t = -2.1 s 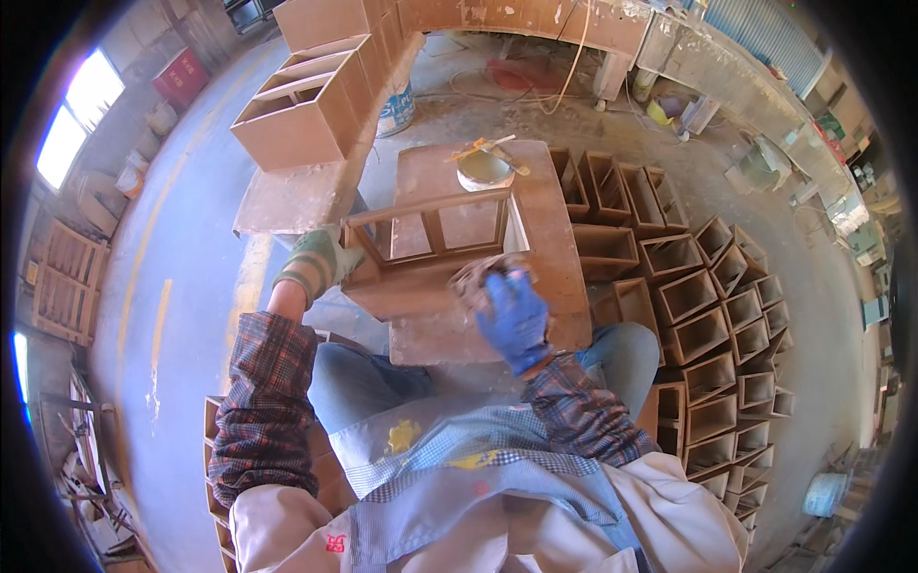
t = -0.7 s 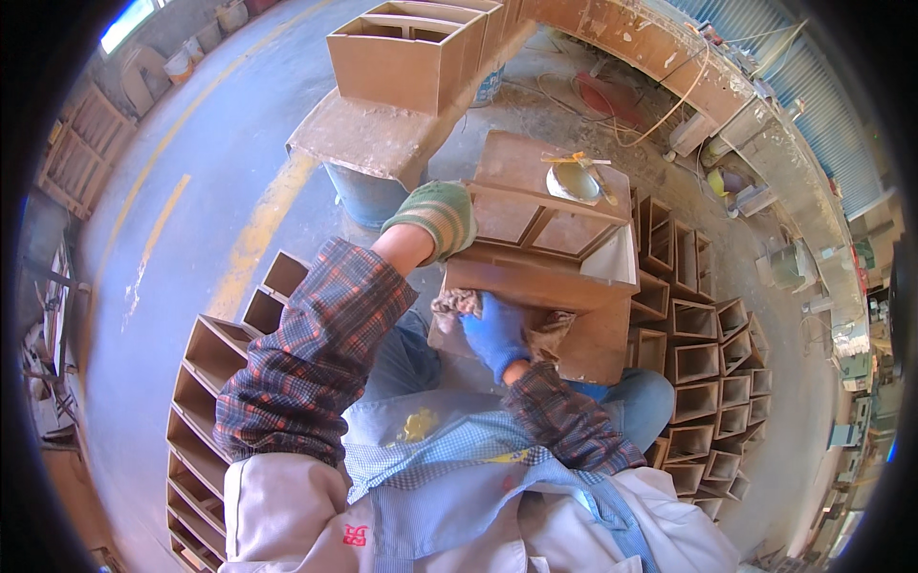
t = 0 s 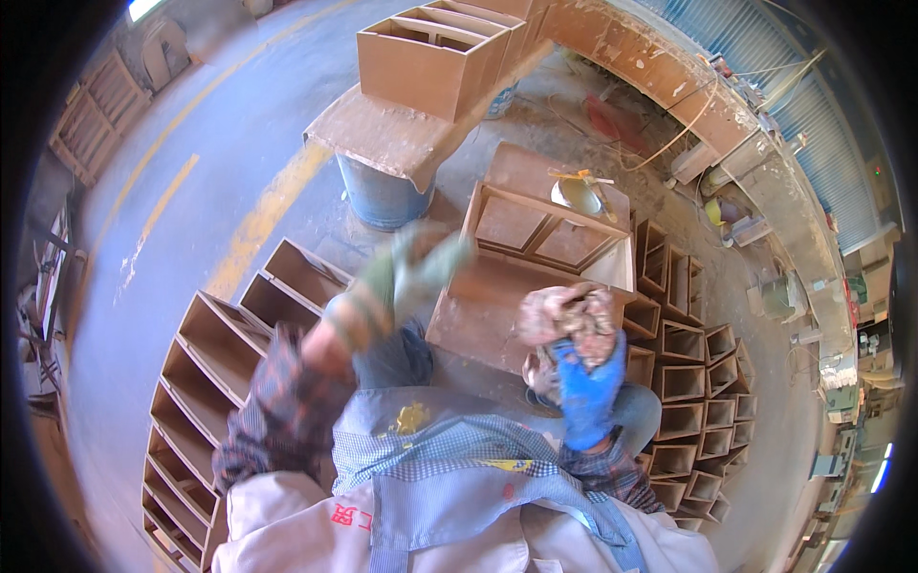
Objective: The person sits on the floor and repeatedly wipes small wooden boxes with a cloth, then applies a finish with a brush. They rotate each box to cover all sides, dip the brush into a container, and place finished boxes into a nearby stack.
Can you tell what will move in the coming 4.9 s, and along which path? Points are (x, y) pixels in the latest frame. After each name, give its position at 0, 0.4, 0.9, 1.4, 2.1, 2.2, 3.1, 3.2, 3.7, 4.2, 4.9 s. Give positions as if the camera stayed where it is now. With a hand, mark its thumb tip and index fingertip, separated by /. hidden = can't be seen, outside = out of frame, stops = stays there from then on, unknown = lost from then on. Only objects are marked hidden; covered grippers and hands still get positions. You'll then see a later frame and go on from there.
wooden box with two-pane frame: (542, 258) (542, 258) (549, 257) (541, 261) (545, 265) (538, 271) (598, 323) (597, 319) (584, 338) (584, 331) (593, 298)
stained patterned cloth: (565, 322) (434, 319) (492, 199) (457, 282) (437, 263) (430, 261) (533, 356) (537, 336) (568, 254) (487, 313) (557, 400)
left hand: (463, 249)/(453, 241) (419, 324)/(415, 301) (484, 185)/(480, 180) (455, 286)/(457, 278) (414, 272)/(410, 237) (409, 267)/(405, 234) (541, 372)/(545, 327) (564, 343)/(567, 306) (597, 222)/(589, 216) (523, 310)/(519, 309) (544, 385)/(551, 347)
right hand: (562, 345)/(584, 319) (487, 369)/(481, 336) (516, 270)/(501, 247) (512, 268)/(501, 246) (482, 260)/(504, 236) (477, 282)/(500, 251) (572, 420)/(572, 396) (574, 420)/(574, 400) (572, 433)/(565, 418) (575, 425)/(568, 411) (566, 408)/(563, 383)

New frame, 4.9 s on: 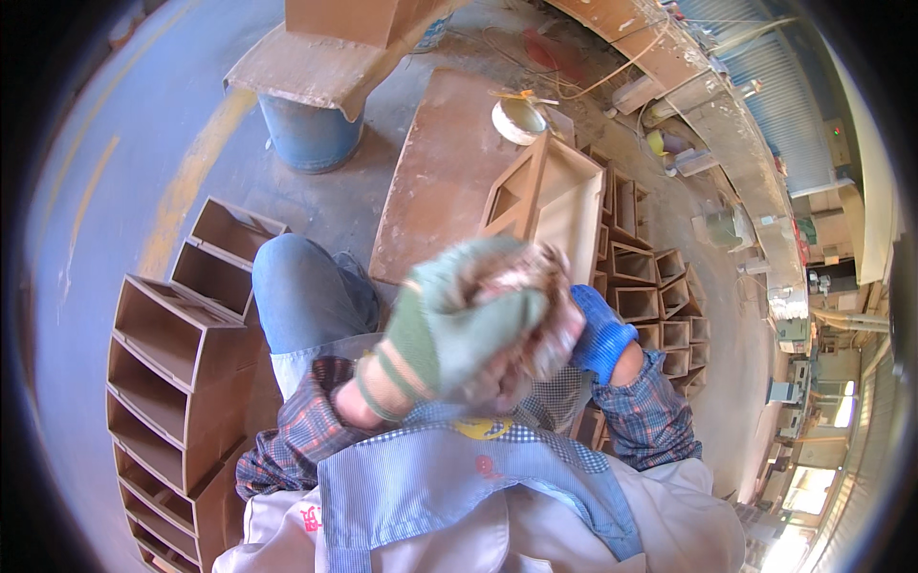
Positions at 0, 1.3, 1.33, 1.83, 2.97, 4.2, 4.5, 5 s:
wooden box with two-pane frame: (545, 215) (718, 365) (711, 370) (704, 238) (141, 224) (317, 469) (338, 487) (327, 491)
stained patterned cloth: (524, 322) (427, 195) (428, 188) (433, 206) (433, 206) (433, 206) (433, 206) (418, 206)
left hand: (518, 302)/(517, 259) (428, 204)/(431, 169) (434, 205)/(437, 168) (474, 185)/(468, 147) (101, 247)/(117, 221) (308, 481)/(306, 475) (324, 496)/(314, 487) (317, 509)/(305, 501)
right hand: (533, 331)/(526, 304) (686, 419)/(701, 398) (685, 425)/(701, 405) (717, 361)/(730, 345) (284, 151)/(212, 125) (353, 238)/(318, 218) (366, 234)/(334, 213) (383, 255)/(358, 230)

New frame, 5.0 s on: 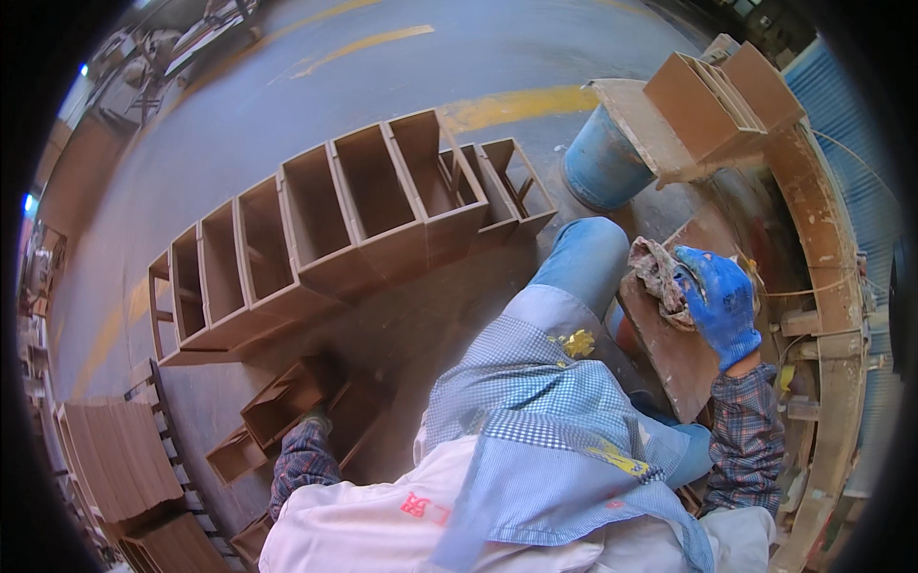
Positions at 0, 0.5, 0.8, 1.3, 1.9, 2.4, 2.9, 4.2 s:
wooden box with two-pane frame: (351, 413) (337, 428) (339, 425) (313, 455) (355, 446) (331, 454) (319, 424) (322, 432)
left hand: (328, 415)/(324, 400) (375, 411)/(346, 399) (371, 437)/(367, 430) (337, 469)/(338, 468) (387, 450)/(386, 449) (359, 456)/(357, 454) (353, 416)/(353, 417) (340, 452)/(336, 450)
right hand: (684, 278)/(682, 253) (677, 284)/(676, 261) (667, 276)/(663, 254) (664, 279)/(658, 259) (670, 269)/(662, 247) (671, 275)/(665, 256) (677, 279)/(673, 259) (693, 308)/(691, 293)

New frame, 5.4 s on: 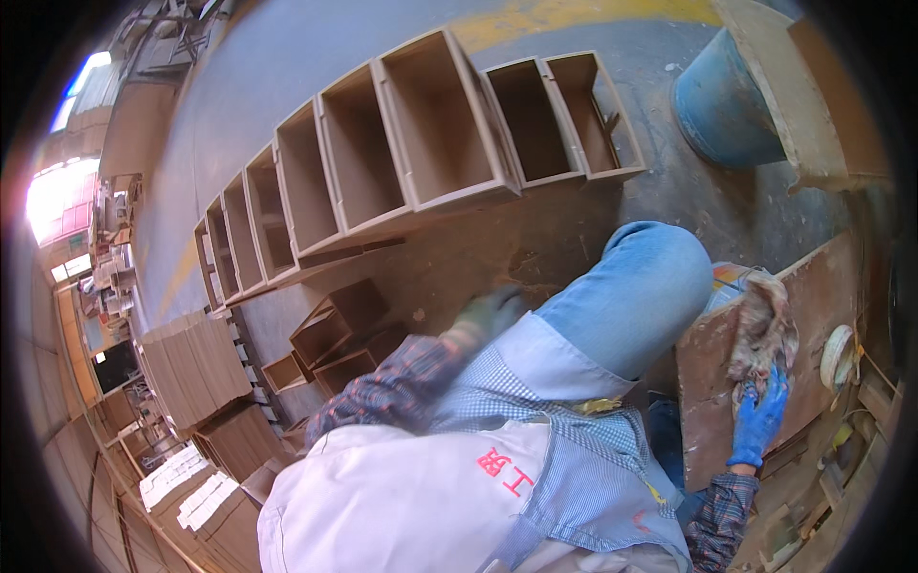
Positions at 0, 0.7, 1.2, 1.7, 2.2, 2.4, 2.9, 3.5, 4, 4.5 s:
stained patterned cloth: (762, 332) (767, 396) (775, 393) (780, 377) (803, 417) stops
wooden box with two-pane frame: (595, 115) (595, 115) (595, 115) (579, 113) (653, 56) (822, 144) (808, 366) (812, 388) (786, 354) (785, 356)
wooden-handled paintbrush: (853, 368) (853, 368) (853, 368) (853, 368) (853, 368) (853, 368) (843, 352) (866, 387) (847, 374) (840, 383)
left hand: (520, 305)/(517, 291) (412, 374)/(414, 366) (549, 235)/(545, 201) (593, 165)/(589, 155) (637, 149)/(633, 116) (721, 296)/(725, 260) (714, 424)/(728, 417) (729, 455)/(771, 424) (797, 348)/(833, 287) (794, 346)/(833, 291)
right hand: (754, 387)/(773, 364) (763, 427)/(788, 410) (748, 419)/(781, 406) (732, 436)/(755, 418) (788, 431)/(802, 426) (831, 404)/(833, 407) (828, 359)/(829, 369) (852, 394)/(856, 392) (845, 366)/(846, 367) (840, 371)/(838, 374)

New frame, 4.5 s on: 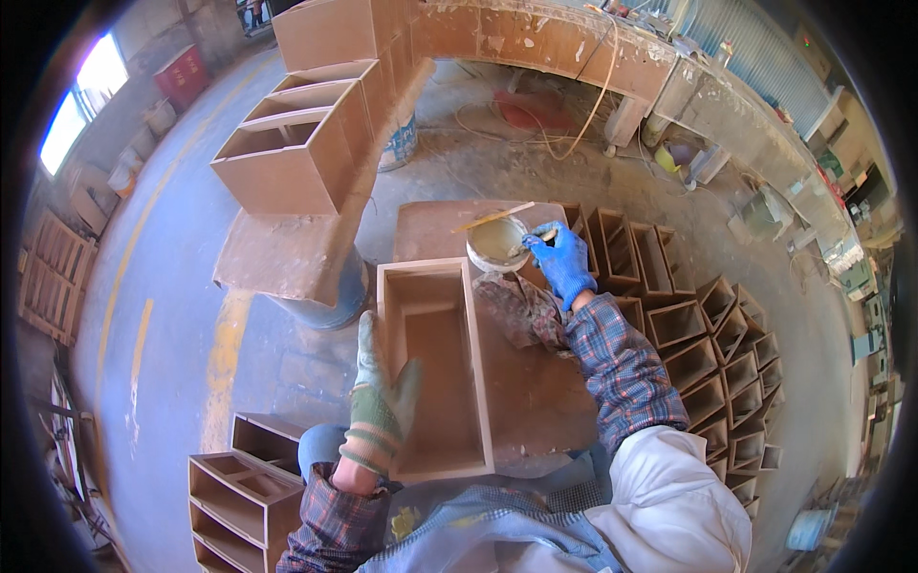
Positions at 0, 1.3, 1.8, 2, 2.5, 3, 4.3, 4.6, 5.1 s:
wooden-handled paintbrush: (534, 241) (577, 270) (544, 412) (538, 375) (513, 248) (519, 298) (538, 403) (548, 446) (544, 449)
left hand: (411, 367)/(367, 317) (405, 353)/(369, 305) (406, 346)/(370, 302) (406, 351)/(370, 308) (408, 361)/(369, 315) (409, 359)/(370, 311) (407, 344)/(373, 302) (406, 338)/(372, 299) (407, 335)/(368, 297)
right hand: (526, 236)/(534, 235) (592, 265)/(587, 254) (572, 400)/(560, 374) (561, 362)/(552, 342) (534, 238)/(528, 231) (535, 286)/(533, 277) (551, 381)/(552, 376) (559, 430)/(561, 423) (554, 424)/(555, 413)

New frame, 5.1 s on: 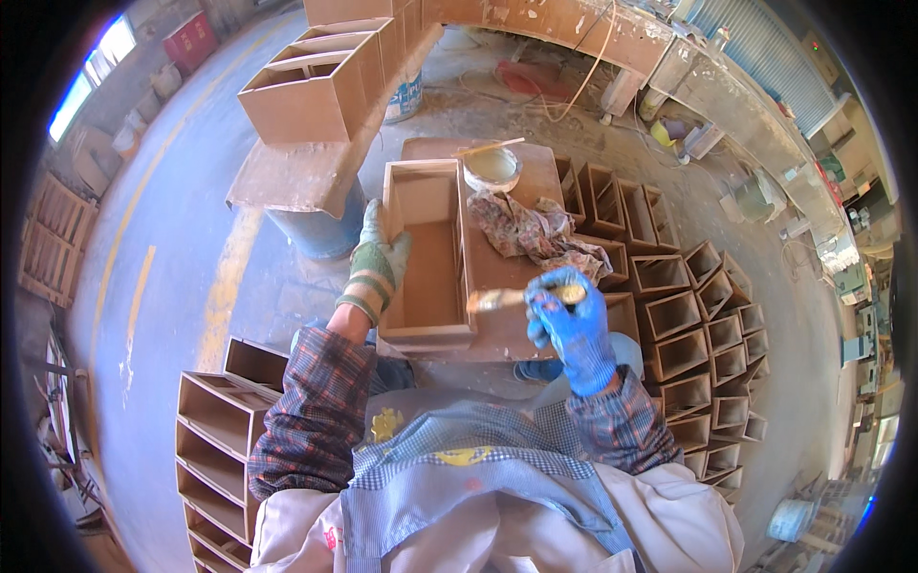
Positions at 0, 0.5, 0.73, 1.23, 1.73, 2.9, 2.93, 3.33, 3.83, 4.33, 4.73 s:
wooden box with two-pane frame: (426, 255) (427, 253) (430, 249) (421, 238) (406, 229) (445, 237) (448, 236) (453, 204) (449, 214) (459, 209) (462, 211)
wooden-handled paintbrush: (522, 298) (555, 329) (599, 300) (602, 290) (534, 306) (619, 246) (624, 246) (514, 343) (605, 245) (556, 289) (522, 314)
left hand: (404, 236)/(372, 205) (421, 322)/(413, 275) (444, 335)/(430, 325) (498, 301)/(472, 293) (449, 294)/(447, 280) (465, 309)/(458, 287) (455, 303)/(450, 279) (393, 181)/(406, 161) (392, 185)/(401, 159) (411, 178)/(415, 154) (407, 177)/(416, 155)
right hand: (533, 293)/(534, 287) (577, 326)/(573, 317) (631, 309)/(623, 295) (633, 302)/(623, 293) (589, 340)/(562, 294) (639, 267)/(627, 257) (643, 266)/(632, 257) (561, 378)/(554, 338) (629, 269)/(623, 254) (596, 309)/(587, 288) (561, 330)/(565, 308)

